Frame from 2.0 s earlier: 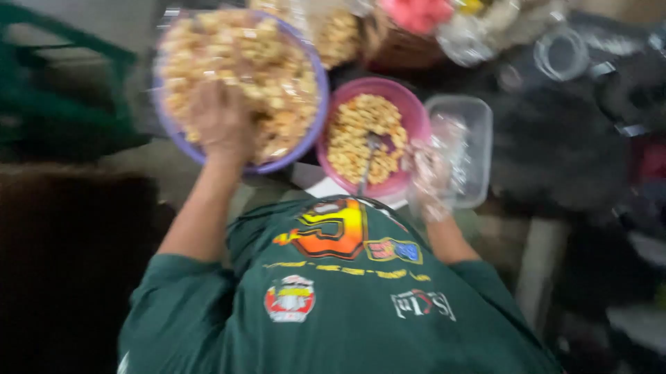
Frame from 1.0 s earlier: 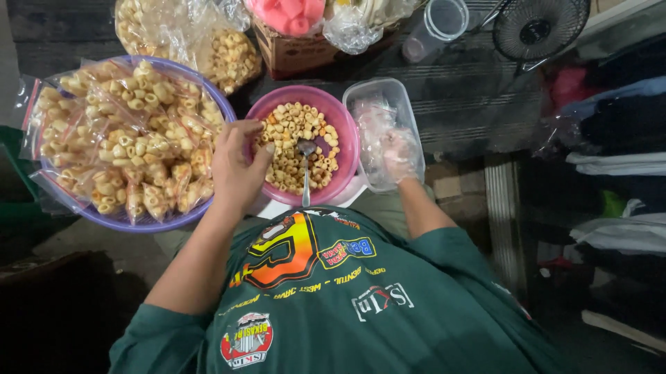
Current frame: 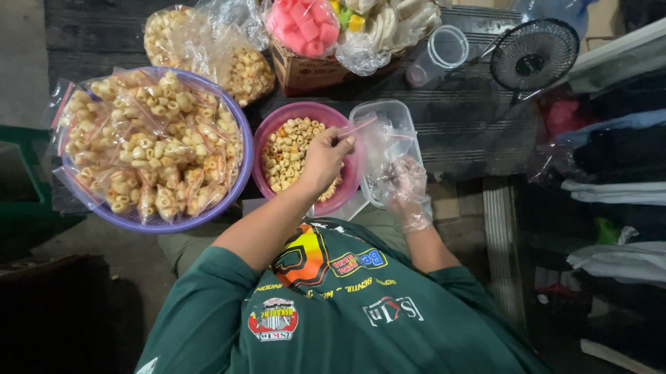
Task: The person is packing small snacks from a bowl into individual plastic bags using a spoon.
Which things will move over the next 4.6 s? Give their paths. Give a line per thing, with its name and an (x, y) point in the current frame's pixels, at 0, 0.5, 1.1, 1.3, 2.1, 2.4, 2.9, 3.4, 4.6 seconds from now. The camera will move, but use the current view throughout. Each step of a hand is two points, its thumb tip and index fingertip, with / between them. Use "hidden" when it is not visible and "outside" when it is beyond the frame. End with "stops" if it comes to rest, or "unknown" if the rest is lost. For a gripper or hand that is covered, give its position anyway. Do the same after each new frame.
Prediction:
small clear zip bag: (360, 135) (335, 137) (341, 151) (334, 148) (335, 155) (335, 155) (333, 162) (331, 160) (331, 179)
left hand: (352, 139)/(353, 138) (324, 140)/(319, 138) (344, 168)/(337, 146) (336, 165)/(333, 156) (331, 172)/(327, 168) (326, 170)/(325, 170) (330, 173)/(329, 170) (323, 172)/(325, 175) (332, 190)/(326, 176)
right hand: (389, 160)/(396, 162) (392, 158)/(408, 139) (352, 139)/(353, 143) (345, 143)/(348, 150) (329, 169)/(327, 158) (330, 166)/(332, 157) (328, 170)/(328, 164) (332, 170)/(331, 163) (328, 179)/(330, 183)

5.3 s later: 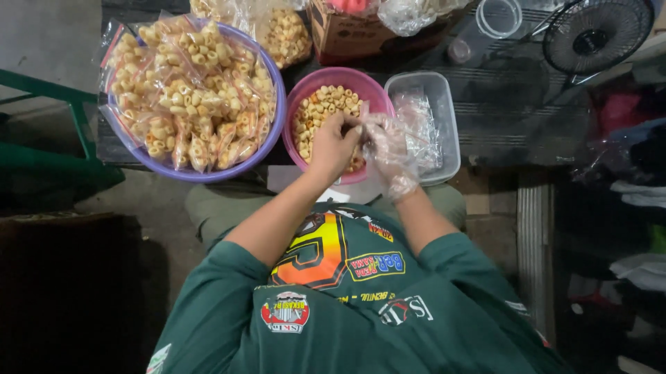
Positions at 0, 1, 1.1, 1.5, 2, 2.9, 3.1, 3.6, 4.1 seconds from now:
small clear zip bag: (363, 125) (361, 138) (360, 136) (358, 140) (359, 141) (357, 143) (357, 143) (347, 134) (349, 139)
left hand: (358, 129)/(359, 123) (353, 146)/(353, 138) (352, 146)/(354, 138) (353, 148)/(353, 140) (355, 147)/(356, 140) (347, 142)/(356, 144) (352, 147)/(357, 145) (344, 143)/(340, 141) (352, 136)/(347, 134)
right hand: (363, 119)/(363, 122) (355, 135)/(361, 144) (361, 137)/(365, 144) (356, 136)/(358, 144) (357, 137)/(362, 145) (367, 136)/(364, 143) (366, 139)/(364, 144) (359, 138)/(363, 136) (353, 152)/(346, 150)

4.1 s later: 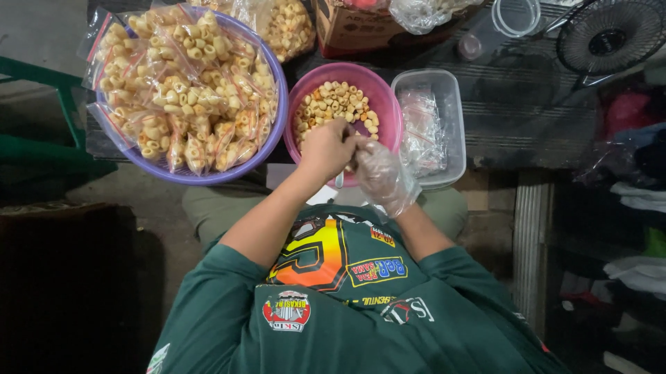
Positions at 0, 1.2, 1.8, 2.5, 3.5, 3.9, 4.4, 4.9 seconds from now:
metal spoon: (340, 171) (340, 171) (340, 152) (374, 137) (371, 145) (376, 134) (365, 134) (358, 123)
small clear zip bag: (353, 143) (350, 153) (327, 134) (325, 132) (322, 134) (332, 143) (320, 132) (316, 133)
left hand: (356, 140)/(351, 137) (352, 170)/(355, 146) (339, 147)/(322, 123) (339, 146)/(321, 116) (332, 146)/(319, 119) (331, 152)/(329, 129) (334, 141)/(317, 114) (331, 140)/(313, 114)
right hand: (357, 156)/(350, 154) (347, 157)/(344, 149) (350, 170)/(346, 165) (393, 139)/(394, 135) (399, 140)/(399, 144) (413, 133)/(413, 132) (398, 132)/(395, 131) (365, 138)/(361, 128)

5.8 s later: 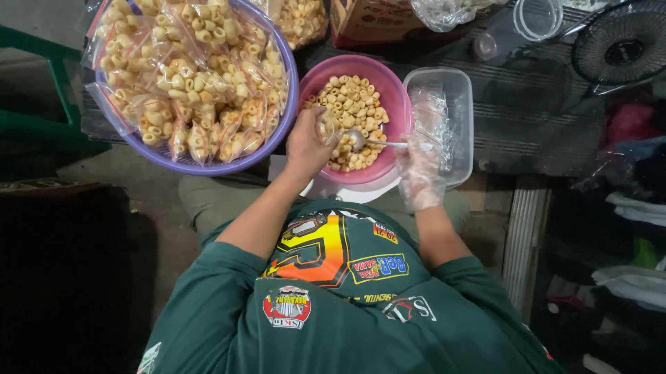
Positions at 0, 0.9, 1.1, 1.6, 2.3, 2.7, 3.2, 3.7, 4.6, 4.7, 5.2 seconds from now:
metal spoon: (379, 142) (384, 140) (382, 140) (373, 137) (383, 147) (398, 138) (388, 143) (367, 152) (384, 151) (387, 151) (401, 140)
small clear zip bag: (327, 128) (341, 139) (339, 138) (330, 127) (330, 128) (337, 133) (340, 138) (334, 140) (328, 127) (329, 129) (337, 135)
left hand: (340, 137)/(325, 110) (337, 148)/(337, 123) (337, 147)/(337, 121) (342, 139)/(328, 111) (342, 137)/(329, 111) (343, 145)/(336, 120) (349, 145)/(342, 120) (347, 146)/(336, 118) (347, 136)/(329, 106) (347, 138)/(330, 107) (347, 144)/(337, 118)
right hand: (405, 136)/(402, 136) (410, 142)/(417, 139) (412, 141)/(416, 135) (386, 144)/(384, 140) (415, 140)/(412, 143) (445, 133)/(441, 136) (413, 147)/(415, 137) (397, 162)/(403, 157) (411, 144)/(406, 144) (415, 147)/(410, 146) (446, 133)/(441, 138)

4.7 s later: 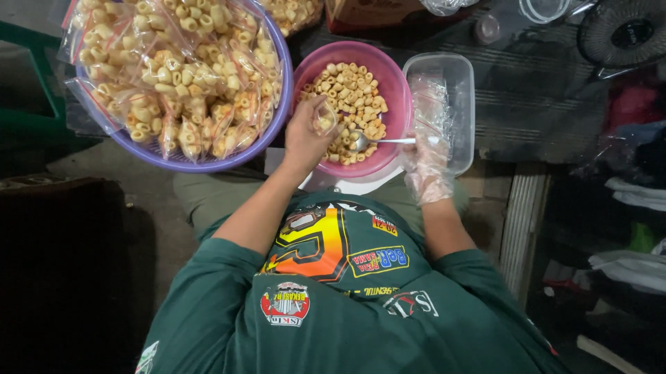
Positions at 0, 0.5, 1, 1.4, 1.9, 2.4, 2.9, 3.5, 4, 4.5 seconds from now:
metal spoon: (385, 141) (400, 130) (396, 133) (381, 141) (399, 124) (377, 139) (394, 132) (372, 147) (378, 144) (390, 136)
small clear zip bag: (325, 119) (333, 126) (340, 128) (339, 131) (330, 131) (322, 118) (325, 119) (348, 136) (345, 135) (343, 130)
left hand: (344, 129)/(325, 97) (343, 135)/(333, 107) (347, 141)/(339, 111) (356, 144)/(345, 113) (341, 129)/(330, 99) (331, 117)/(323, 95) (343, 131)/(324, 97) (359, 148)/(351, 117) (357, 147)/(350, 112) (352, 142)/(347, 113)
right hand: (414, 136)/(409, 135) (446, 122)/(441, 127) (428, 139)/(432, 133) (393, 155)/(407, 144) (428, 125)/(427, 131) (400, 129)/(396, 130) (436, 124)/(432, 126) (376, 143)/(377, 145) (379, 147)/(382, 140) (418, 135)/(431, 134)

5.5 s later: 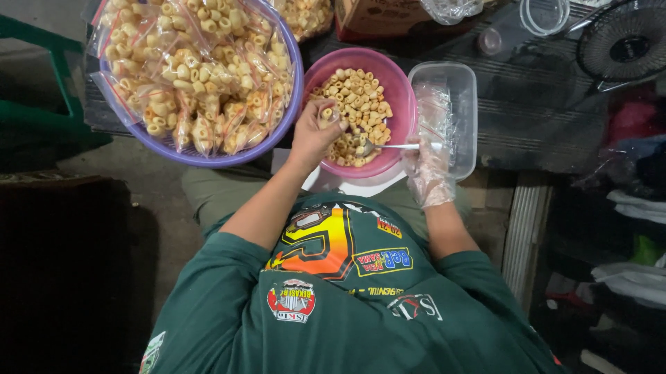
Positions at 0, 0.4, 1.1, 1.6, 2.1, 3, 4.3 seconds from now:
metal spoon: (391, 146) (402, 139) (404, 137) (362, 143) (357, 153) stops
small clear zip bag: (330, 118) (338, 122) (349, 131) (344, 129) (359, 138) (362, 144) (362, 144)
left hand: (347, 125)/(329, 100) (355, 136)/(340, 102) (358, 143)/(350, 112) (356, 141)/(350, 109) (366, 164)/(368, 131) (364, 144)/(366, 134) (353, 133)/(346, 131)
right hand: (421, 139)/(411, 140) (448, 128)/(439, 132) (432, 149)/(420, 139) (371, 161)/(364, 147) (379, 146)/(378, 129) (372, 142)/(369, 141) (383, 124)/(380, 128)

